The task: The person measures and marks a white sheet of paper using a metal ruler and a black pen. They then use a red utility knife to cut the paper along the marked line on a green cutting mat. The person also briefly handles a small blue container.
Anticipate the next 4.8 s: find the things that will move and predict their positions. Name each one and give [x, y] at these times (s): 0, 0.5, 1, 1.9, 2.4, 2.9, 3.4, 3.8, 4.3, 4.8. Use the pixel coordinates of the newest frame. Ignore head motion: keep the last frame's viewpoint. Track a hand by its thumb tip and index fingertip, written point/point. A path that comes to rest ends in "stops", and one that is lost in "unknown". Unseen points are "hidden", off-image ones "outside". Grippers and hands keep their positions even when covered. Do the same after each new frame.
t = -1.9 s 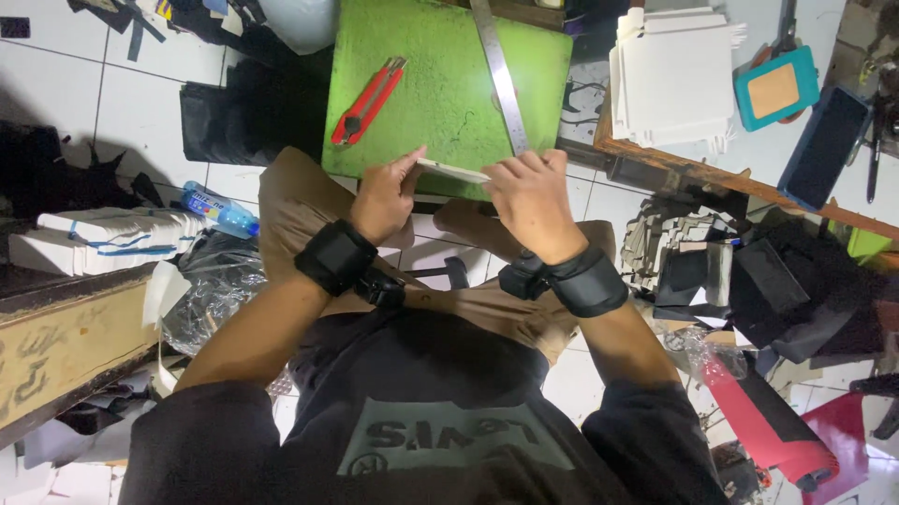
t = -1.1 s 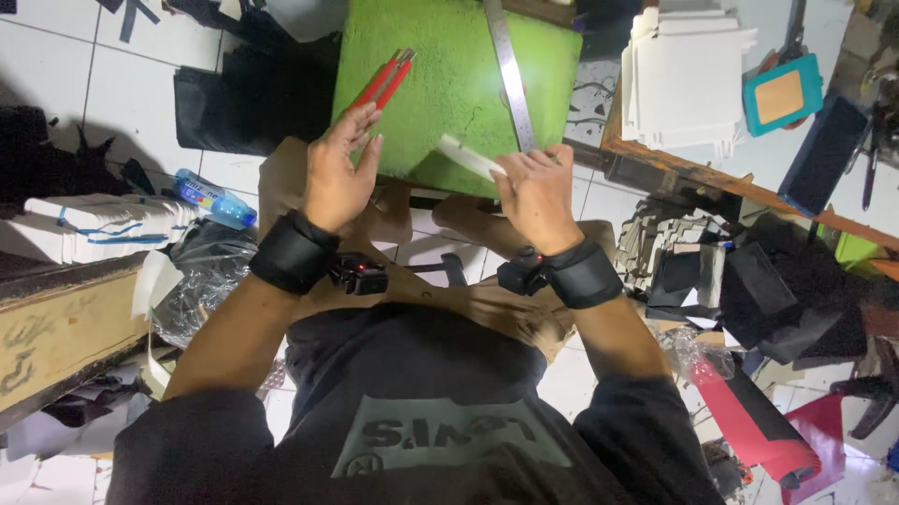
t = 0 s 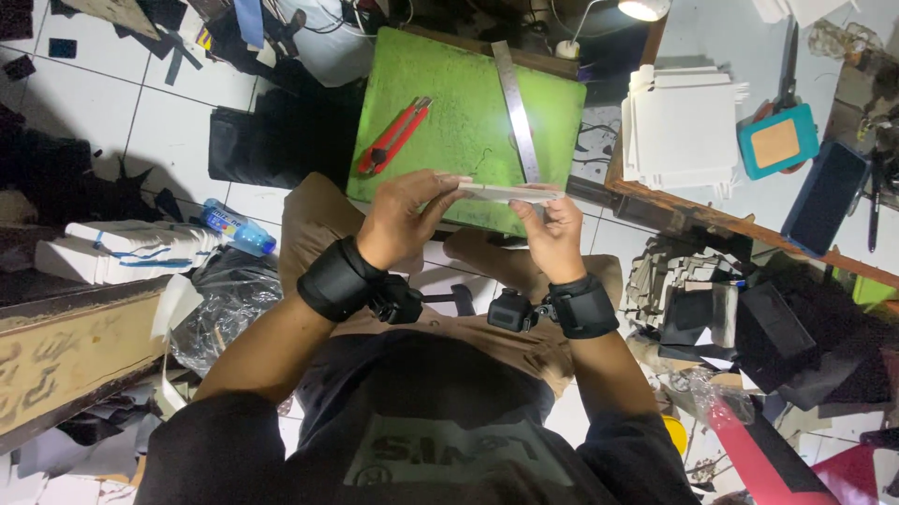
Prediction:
white notched paper sheet: [507, 192] [510, 187] [532, 168] [492, 188] [495, 194] [585, 165] [571, 158] [569, 140] [569, 141] [482, 157]
left hand: [457, 198]/[464, 180] [467, 199]/[474, 162] [473, 224]/[485, 185] [451, 172]/[451, 147] [452, 184]/[458, 164] [447, 186]/[449, 161] [437, 187]/[438, 170] [436, 186]/[436, 172] [442, 187]/[442, 173] [448, 185]/[451, 187]
right hand: [514, 204]/[519, 191] [515, 204]/[515, 182] [540, 190]/[535, 179] [500, 204]/[503, 191] [503, 205]/[506, 197] [590, 185]/[612, 162] [583, 185]/[604, 146] [580, 167]/[595, 130] [583, 171]/[597, 134] [506, 172]/[515, 150]

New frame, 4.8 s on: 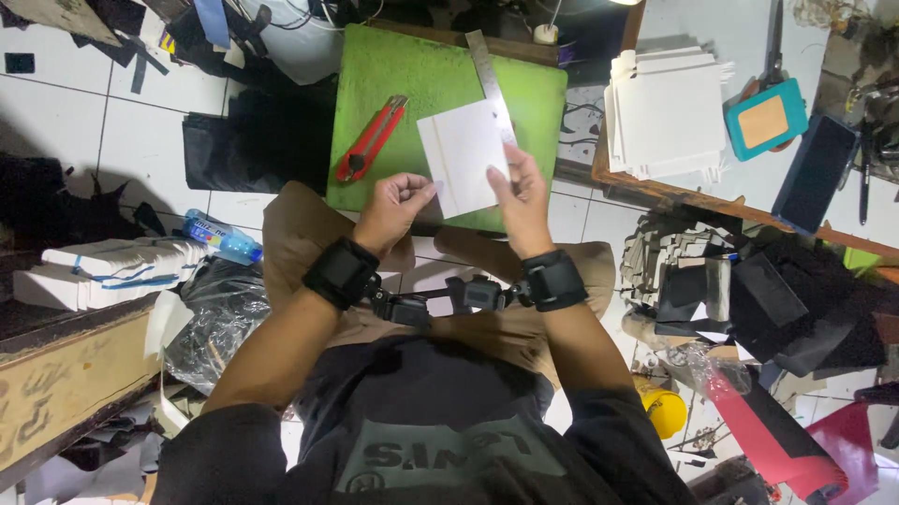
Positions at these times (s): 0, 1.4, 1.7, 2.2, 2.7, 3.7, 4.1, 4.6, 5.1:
white notched paper sheet: [465, 157] [451, 154] stops
metal ruler: [500, 115] [525, 127] [518, 127] [481, 126] [486, 123] [491, 123] stops
left hand: [432, 188]/[436, 189] [452, 184]/[441, 136] [458, 187]/[451, 131] [456, 188]/[445, 122] stops
right hand: [491, 172]/[498, 148] [535, 214]/[545, 198] [521, 217]/[519, 211] [471, 248]/[486, 203] stops

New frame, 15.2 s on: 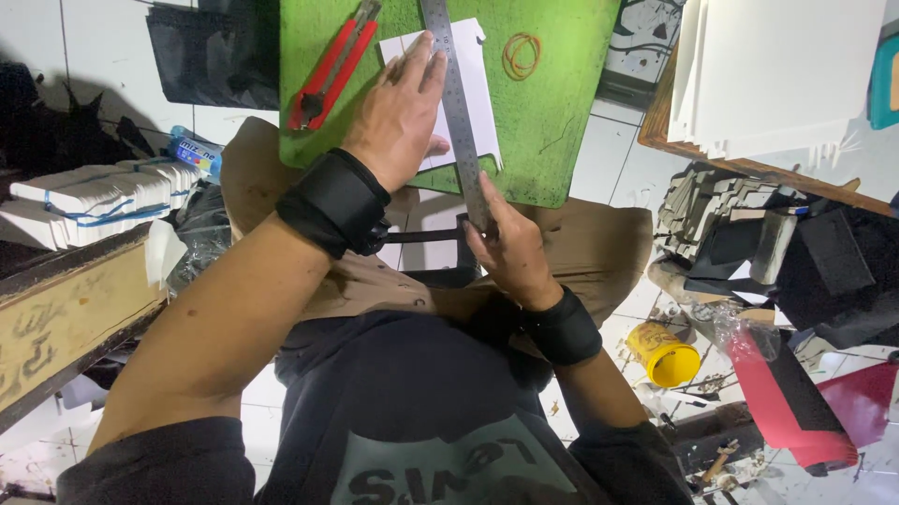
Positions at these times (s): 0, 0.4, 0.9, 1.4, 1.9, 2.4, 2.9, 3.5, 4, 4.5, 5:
metal ruler: [455, 107] [455, 108] [454, 108] [454, 107] [455, 107] [450, 97] [449, 105] [458, 116] [475, 125] [452, 102] [449, 106]
red utility knife: [333, 67] [333, 67] [333, 67] [333, 67] [333, 67] [333, 67] [333, 67] [328, 92] [347, 22] [549, 121] [567, 151]
left hand: [445, 150]/[439, 50] [447, 153]/[439, 49] [446, 152]/[438, 50] [446, 151]/[437, 49] [458, 143]/[438, 51] [459, 150]/[434, 53] [454, 145]/[436, 77] [447, 134]/[451, 92] [461, 119]/[445, 68] [455, 151]/[439, 86] [454, 158]/[432, 71]
right hand: [467, 227]/[484, 169] [466, 226]/[483, 169] [465, 227]/[483, 169] [465, 226]/[482, 169] [467, 227]/[483, 170] [485, 228]/[496, 181] [414, 87]/[378, 47] [350, 59]/[335, 53] [386, 41]/outside [513, 130]/[528, 109] [574, 179]/[572, 149]

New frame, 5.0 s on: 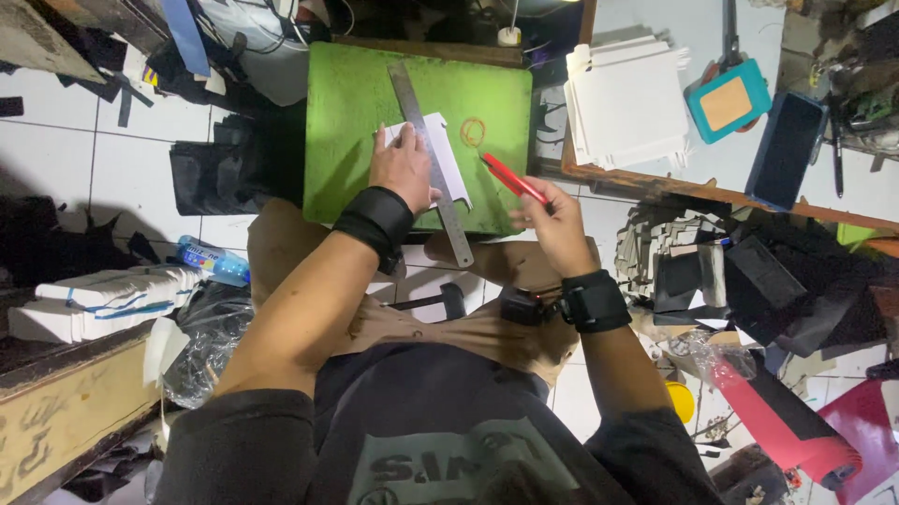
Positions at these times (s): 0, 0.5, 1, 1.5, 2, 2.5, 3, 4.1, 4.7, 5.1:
red utility knife: [517, 184] [510, 176] [501, 175] [489, 174] [486, 173] [483, 173] [482, 172] [481, 174] [482, 194] [489, 182]
right hand: [525, 197]/[519, 179] [512, 206]/[504, 184] [492, 201]/[513, 177] [496, 206]/[501, 195] [491, 206]/[492, 193] [486, 208]/[485, 194] [490, 209]/[485, 194] [484, 217]/[467, 139] [473, 193]/[492, 164] [485, 201]/[503, 197]

